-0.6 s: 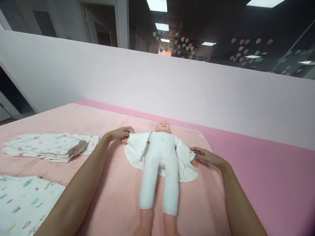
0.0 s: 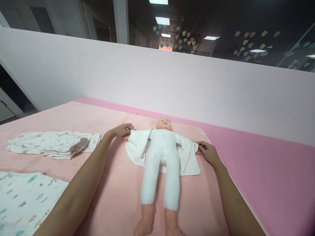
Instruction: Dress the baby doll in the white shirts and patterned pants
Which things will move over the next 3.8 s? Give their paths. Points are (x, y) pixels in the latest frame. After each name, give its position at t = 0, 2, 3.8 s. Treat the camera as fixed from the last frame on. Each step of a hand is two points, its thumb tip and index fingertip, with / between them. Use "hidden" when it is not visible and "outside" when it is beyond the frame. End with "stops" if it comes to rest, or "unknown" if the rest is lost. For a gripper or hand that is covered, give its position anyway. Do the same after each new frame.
left hand: (130, 133)/(133, 131) (123, 154)/(123, 149) unknown
right hand: (199, 144)/(195, 143) (181, 169)/(178, 153) unknown

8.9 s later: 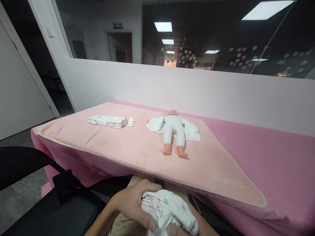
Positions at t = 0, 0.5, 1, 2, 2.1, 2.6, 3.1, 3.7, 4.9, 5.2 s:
patterned baby pants: (168, 211) (170, 213) (170, 207) (182, 124) (179, 134) (169, 155) (172, 149) (172, 143) stops
left hand: (161, 228)/(159, 204) (161, 232)/(161, 218) (163, 226)/(167, 220) (180, 118)/(179, 113) (175, 125)/(174, 120) (163, 149)/(163, 151) (163, 141)/(165, 138) (164, 137)/(166, 132) (179, 144)/(177, 142) (177, 136)/(178, 135)
right hand: (164, 228)/(158, 203) (174, 229)/(169, 199) unknown

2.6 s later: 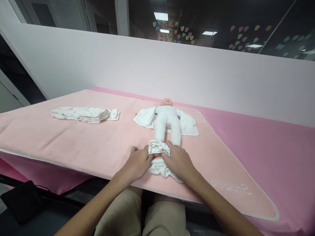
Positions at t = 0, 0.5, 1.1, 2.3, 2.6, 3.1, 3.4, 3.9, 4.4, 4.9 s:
patterned baby pants: (161, 159) (165, 151) (166, 144) (168, 147) (167, 145) (167, 144) (167, 145) (169, 144) (172, 142) (170, 140)
left hand: (153, 151)/(154, 154) (153, 141)/(156, 137) (155, 136)/(158, 128) (175, 145)/(172, 141) (172, 133)/(174, 132) (173, 128)/(174, 128) (174, 133)/(173, 134) (173, 134)/(175, 132) (172, 140)/(175, 136) (168, 141)/(171, 139)
right hand: (166, 151)/(165, 149) (164, 144)/(163, 136) (174, 136)/(170, 135) (176, 128)/(169, 130) (177, 129)/(172, 131) (175, 139)/(167, 135) (173, 139)/(166, 133) (176, 139)/(168, 132) (177, 137)/(169, 130) (179, 139)/(170, 139)

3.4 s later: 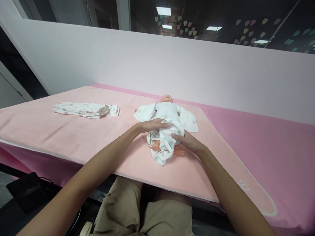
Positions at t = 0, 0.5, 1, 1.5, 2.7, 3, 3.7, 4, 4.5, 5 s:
patterned baby pants: (165, 140) (167, 139) (171, 137) (169, 135) (177, 151) (176, 146) (178, 134) (176, 136) (173, 132) (169, 133)
left hand: (172, 127)/(172, 129) (171, 129)/(174, 128) (170, 135)/(174, 132) (166, 136)/(170, 134) (179, 148)/(179, 139) unknown
right hand: (171, 134)/(165, 128) (174, 134)/(167, 127) (175, 132)/(168, 125) (177, 134)/(169, 134) (185, 152)/(183, 147) (181, 145)/(178, 138) (189, 116)/(185, 131) (179, 120)/(183, 129) (179, 120)/(181, 124) (177, 118)/(169, 121)

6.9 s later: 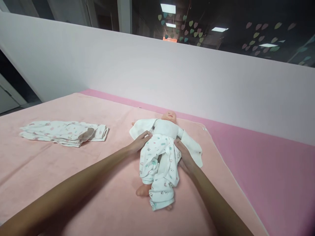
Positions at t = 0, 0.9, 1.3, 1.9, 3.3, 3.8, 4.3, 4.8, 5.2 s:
patterned baby pants: (160, 168) (159, 164) (160, 158) (165, 160) (162, 154) (159, 160) (158, 167) (161, 166) (160, 173)
baby doll: (165, 134) (165, 131) (167, 125) stops
left hand: (155, 133)/(151, 137) (159, 131)/(154, 133) (162, 120)/(157, 125) (161, 122)/(159, 129) (139, 178)/(141, 172) (133, 189)/(131, 192) (127, 215)/(129, 214) (154, 198)/(158, 201) (138, 172)/(141, 172)
right hand: (175, 139)/(174, 143) (175, 134)/(175, 141) (173, 126)/(175, 130) (179, 127)/(180, 132) (162, 182)/(157, 178) (160, 193)/(159, 197) (180, 205)/(180, 198) (186, 213)/(186, 215) (194, 182)/(190, 183)

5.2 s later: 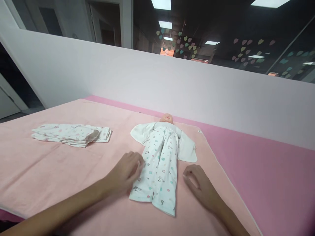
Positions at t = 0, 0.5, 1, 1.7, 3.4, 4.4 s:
left hand: (140, 166)/(142, 166) (152, 153)/(153, 153) (147, 147)/(145, 150) (150, 128)/(150, 126) (160, 124)/(157, 129) (151, 158)/(146, 159)
right hand: (188, 175)/(185, 176) (175, 157)/(170, 157) (176, 157)/(179, 161) (181, 135)/(183, 134) (178, 128)/(174, 133) (169, 164)/(171, 167)

